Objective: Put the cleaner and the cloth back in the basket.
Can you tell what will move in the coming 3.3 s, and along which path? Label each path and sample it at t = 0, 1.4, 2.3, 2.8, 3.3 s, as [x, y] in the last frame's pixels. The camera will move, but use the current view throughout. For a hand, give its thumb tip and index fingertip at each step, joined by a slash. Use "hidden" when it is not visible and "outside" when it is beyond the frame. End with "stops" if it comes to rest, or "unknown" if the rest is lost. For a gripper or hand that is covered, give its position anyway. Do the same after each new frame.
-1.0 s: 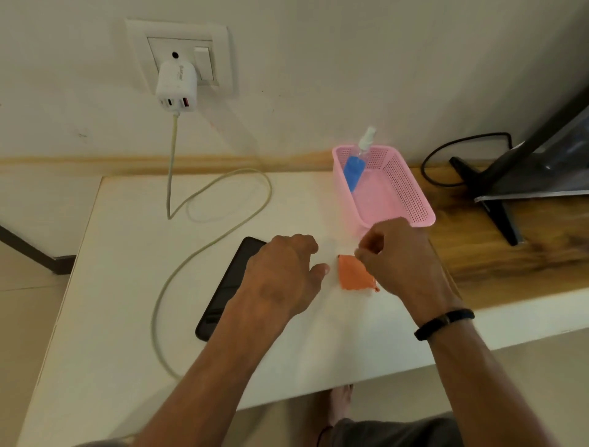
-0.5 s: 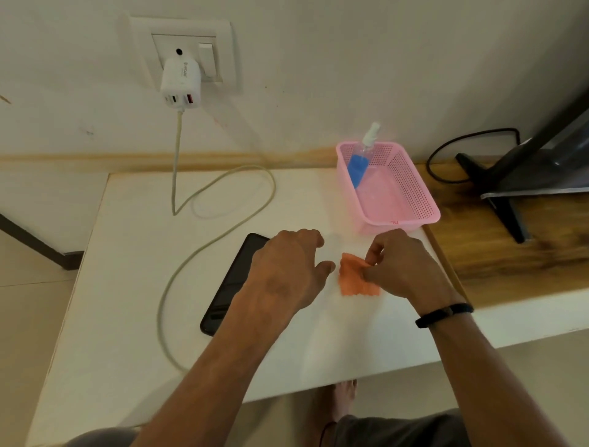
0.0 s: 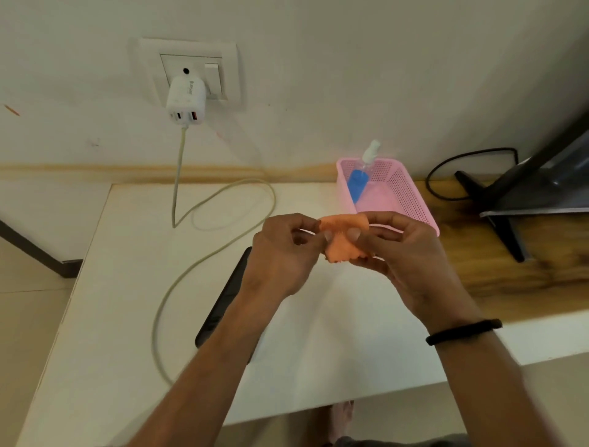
small orange cloth: [344, 237] [367, 225] [368, 222] [377, 237] [393, 262]
left hand: [329, 228]/[325, 227] [288, 196]/[287, 197] [291, 200]/[288, 199] [279, 217]/[273, 211] [218, 346]/[214, 334]
right hand: [353, 230]/[360, 215] [375, 204]/[378, 226] [378, 202]/[381, 234] [369, 194]/[366, 224] [251, 397]/[261, 350]

